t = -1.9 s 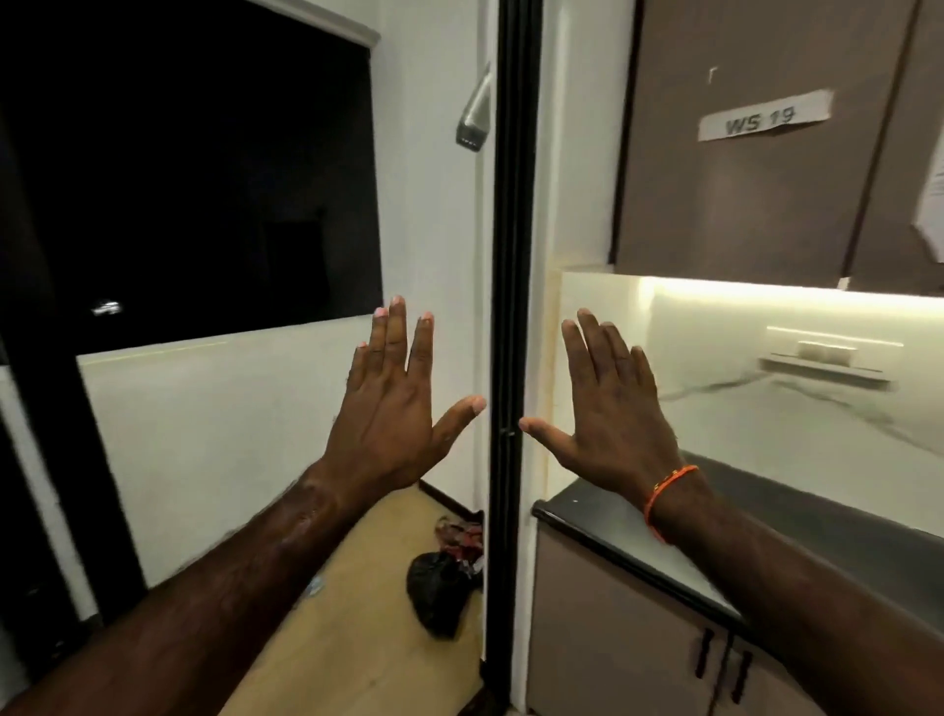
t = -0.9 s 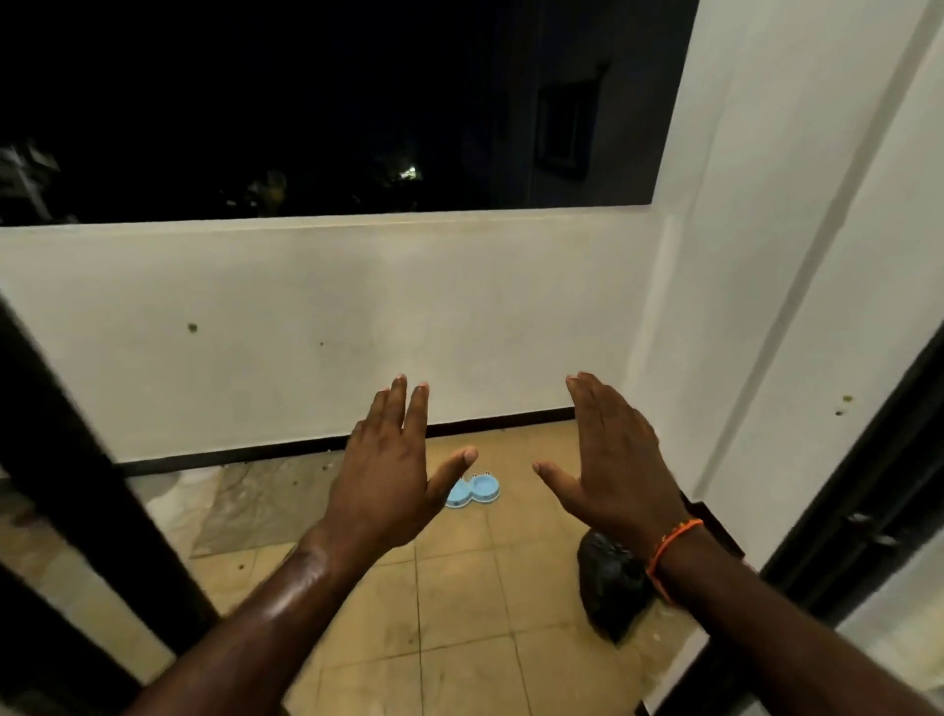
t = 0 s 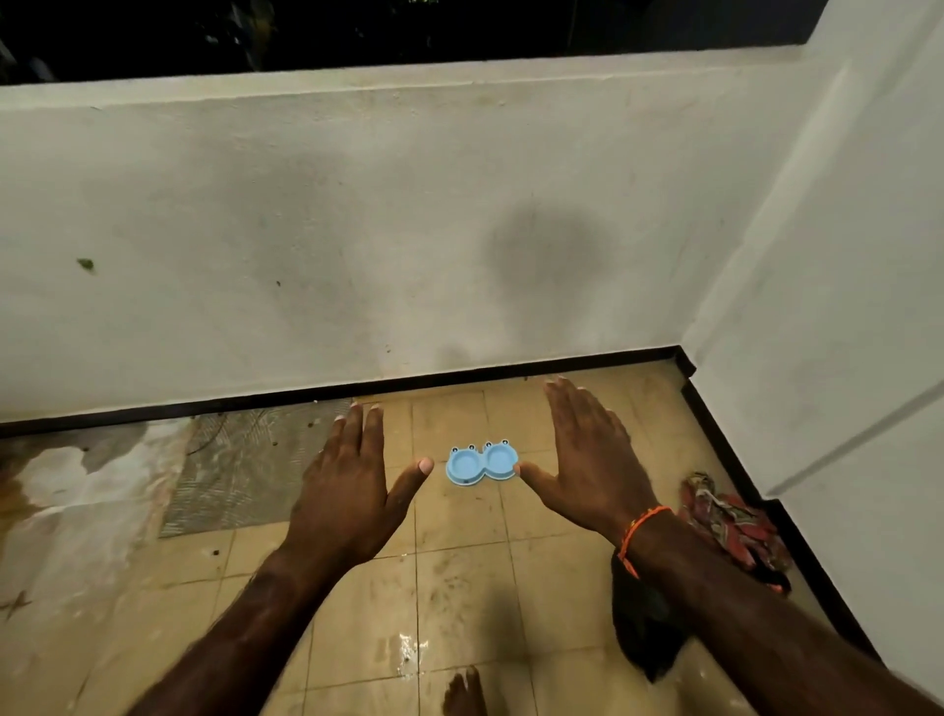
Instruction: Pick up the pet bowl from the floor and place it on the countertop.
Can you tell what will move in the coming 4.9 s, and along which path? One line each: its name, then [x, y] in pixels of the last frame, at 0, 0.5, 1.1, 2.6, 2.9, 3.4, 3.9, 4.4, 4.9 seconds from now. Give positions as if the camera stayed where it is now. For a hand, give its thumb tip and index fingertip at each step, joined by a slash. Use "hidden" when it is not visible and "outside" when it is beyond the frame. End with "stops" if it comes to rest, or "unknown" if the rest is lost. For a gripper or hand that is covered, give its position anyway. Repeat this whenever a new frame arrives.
blue frog-shaped double pet bowl: [482, 464] [482, 464] [482, 464] [490, 412] [502, 353] [539, 269] [587, 218] [793, 234] outside
left hand: [422, 458]/[372, 405] [435, 352]/[400, 335] [464, 425]/[440, 393] [479, 432]/[458, 396] [488, 377]/[458, 336] [521, 301]/[477, 239] [548, 258]/[545, 151] [692, 285]/[730, 134] outside
right hand: [518, 455]/[554, 377] [500, 371]/[521, 326] [489, 428]/[504, 397] [505, 428]/[519, 387] [524, 372]/[541, 328] [567, 301]/[596, 235] [606, 284]/[672, 210] [781, 345]/outside outside

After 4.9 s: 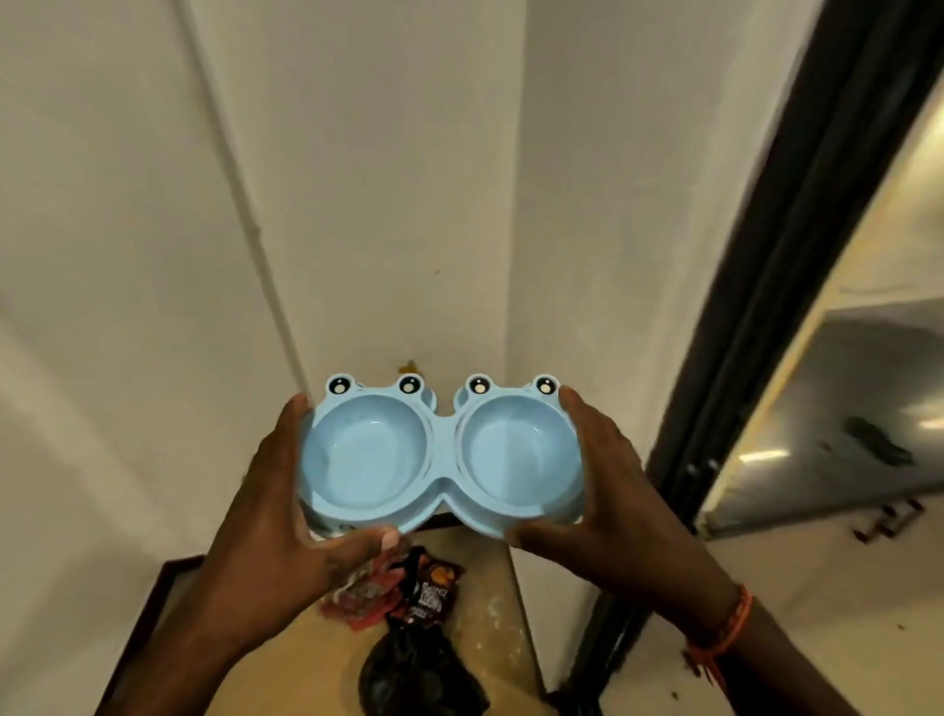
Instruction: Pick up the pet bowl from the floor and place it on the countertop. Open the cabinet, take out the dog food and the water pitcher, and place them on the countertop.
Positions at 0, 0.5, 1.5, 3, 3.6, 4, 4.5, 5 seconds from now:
blue frog-shaped double pet bowl: [443, 453] [925, 561] outside outside outside outside hidden hidden
left hand: [395, 549]/[317, 397] [743, 598]/[747, 442] outside outside/[906, 363] [914, 369]/[844, 334] outside outside outside
right hand: [504, 535]/[553, 384] [904, 680]/outside outside outside outside/[917, 327] outside outside outside

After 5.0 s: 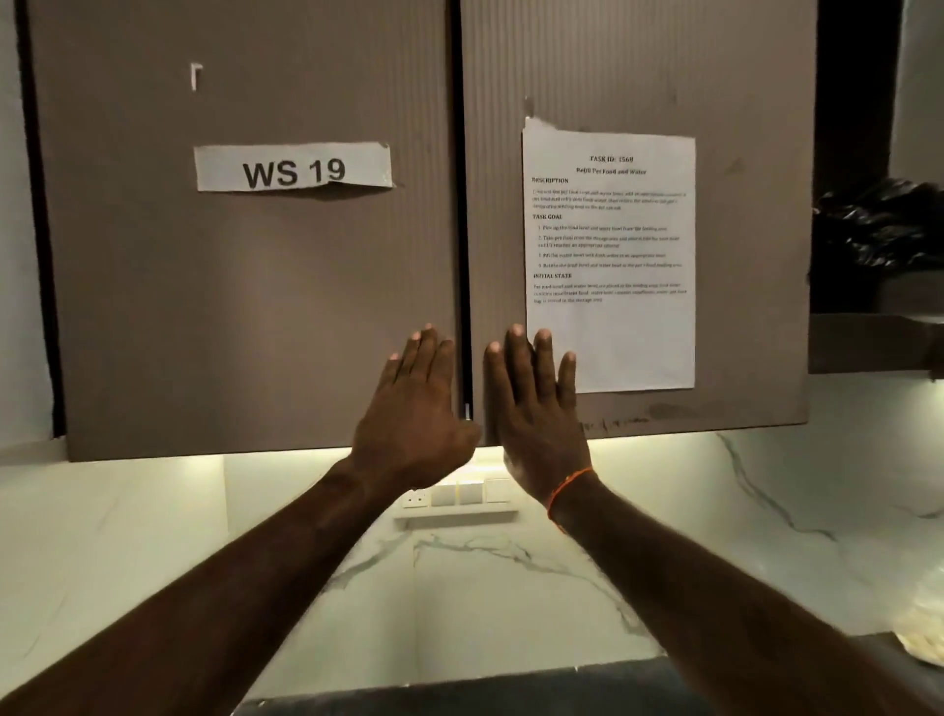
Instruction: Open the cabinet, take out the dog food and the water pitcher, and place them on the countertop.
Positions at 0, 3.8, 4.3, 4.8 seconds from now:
brown cabinet door with WS 19 label: [258, 221] hidden [141, 240] outside

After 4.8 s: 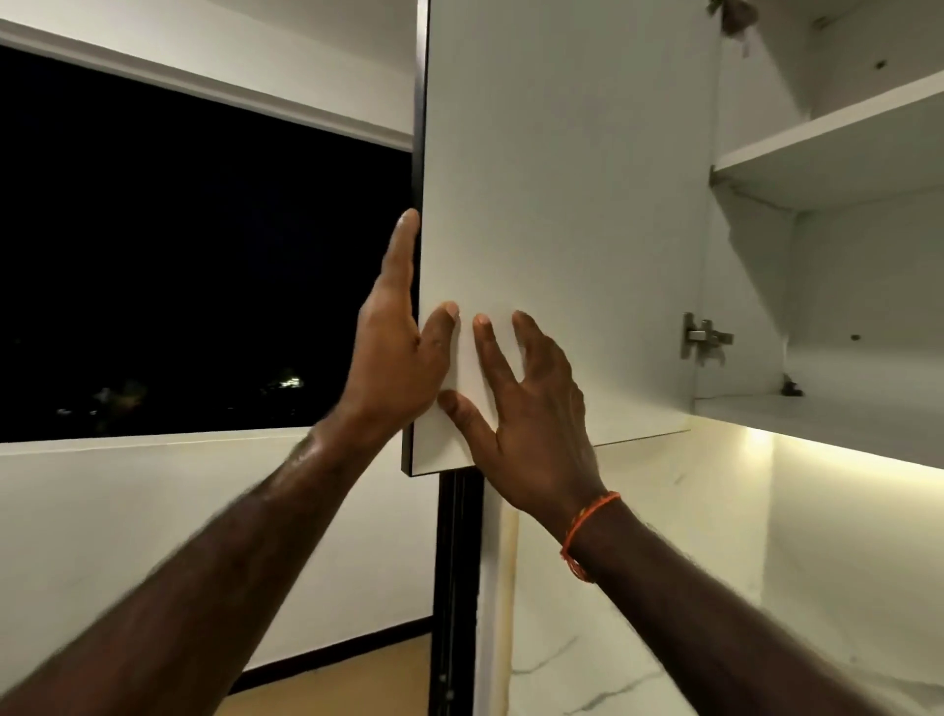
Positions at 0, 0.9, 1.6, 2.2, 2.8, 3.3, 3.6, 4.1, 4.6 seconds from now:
brown cabinet door with WS 19 label: [561, 221] [687, 282] stops
left hand: [450, 302]/[406, 215] [647, 344]/[587, 261] outside unknown
right hand: [450, 389]/[486, 312] [626, 429]/[663, 346] unknown

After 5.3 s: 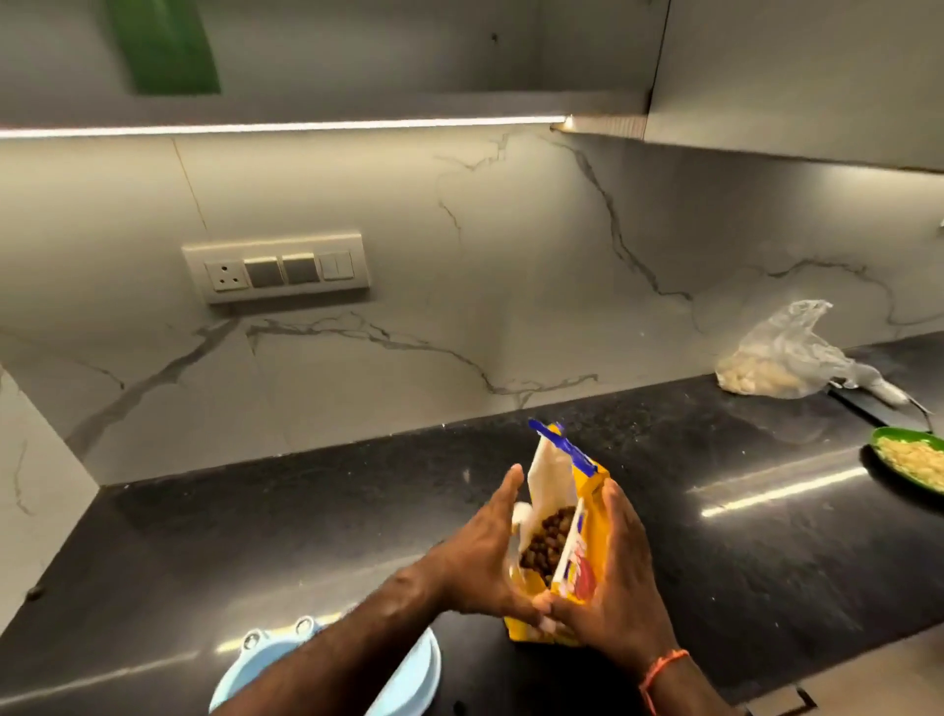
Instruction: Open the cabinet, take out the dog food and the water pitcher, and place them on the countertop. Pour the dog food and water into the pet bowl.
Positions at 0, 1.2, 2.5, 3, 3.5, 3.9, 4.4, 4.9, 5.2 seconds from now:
yellow dog food bag: [561, 539] hidden hidden hidden [394, 619] stops
green water bottle: [162, 47] [162, 47] outside outside outside [22, 696] [17, 703] stops
left hand: [555, 613]/[516, 461] [132, 50]/outside [24, 27]/outside outside outside outside/[17, 715] [126, 712]/[86, 695] [366, 592]/[297, 477] [488, 574]/[456, 458]
right hand: [533, 598]/[612, 481] [138, 18]/outside outside outside outside/[22, 633] outside/[60, 672] [103, 679]/[130, 563] [361, 552]/[391, 478] [507, 517]/[532, 483]

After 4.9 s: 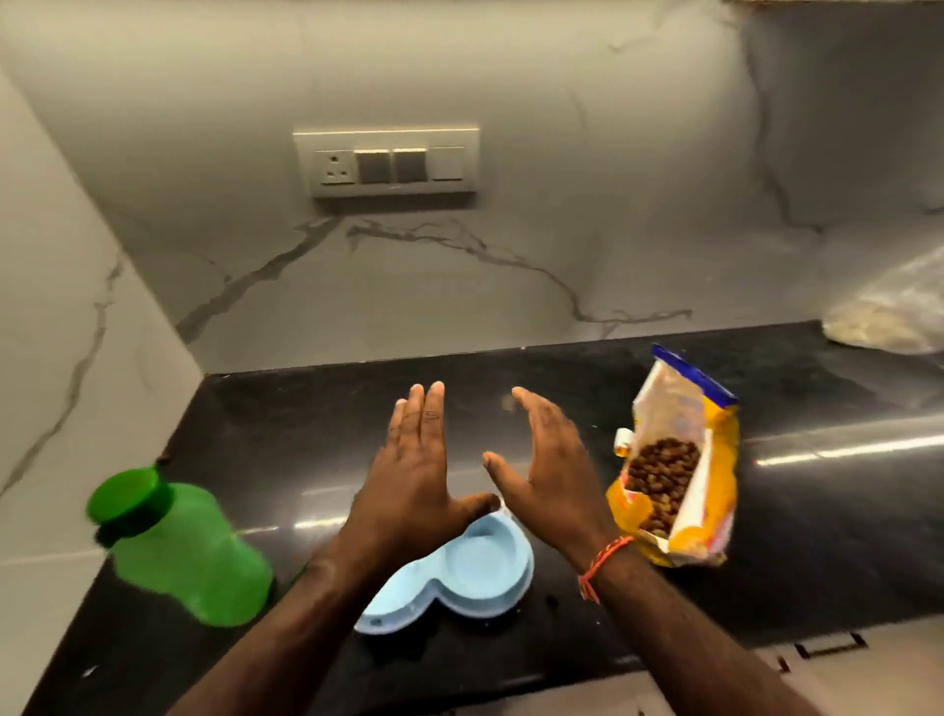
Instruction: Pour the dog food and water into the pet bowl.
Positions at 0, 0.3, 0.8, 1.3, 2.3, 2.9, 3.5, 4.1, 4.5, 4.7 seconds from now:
yellow dog food bag: [676, 469] [676, 469] [694, 477] [681, 475] [690, 485] stops
handful of brown kibble: hidden hidden hidden hidden [699, 460] [484, 510] [471, 547] [493, 571] stops
left hand: [502, 491]/[434, 377] [612, 490]/[582, 376] [670, 535]/[669, 429] [634, 509]/[644, 419] [652, 502]/[652, 423] [473, 528]/[463, 460] [465, 577]/[466, 545] [512, 521]/[510, 473] [602, 510]/[603, 465] [625, 513]/[634, 471]
right hand: [488, 455]/[517, 389] [625, 439]/[650, 409] [641, 475]/[680, 436] [641, 459]/[655, 435] [682, 413]/[675, 429] [476, 495]/[475, 504] [468, 544]/[457, 545] [633, 407]/[622, 412] [636, 471]/[654, 451] [642, 480]/[660, 465]

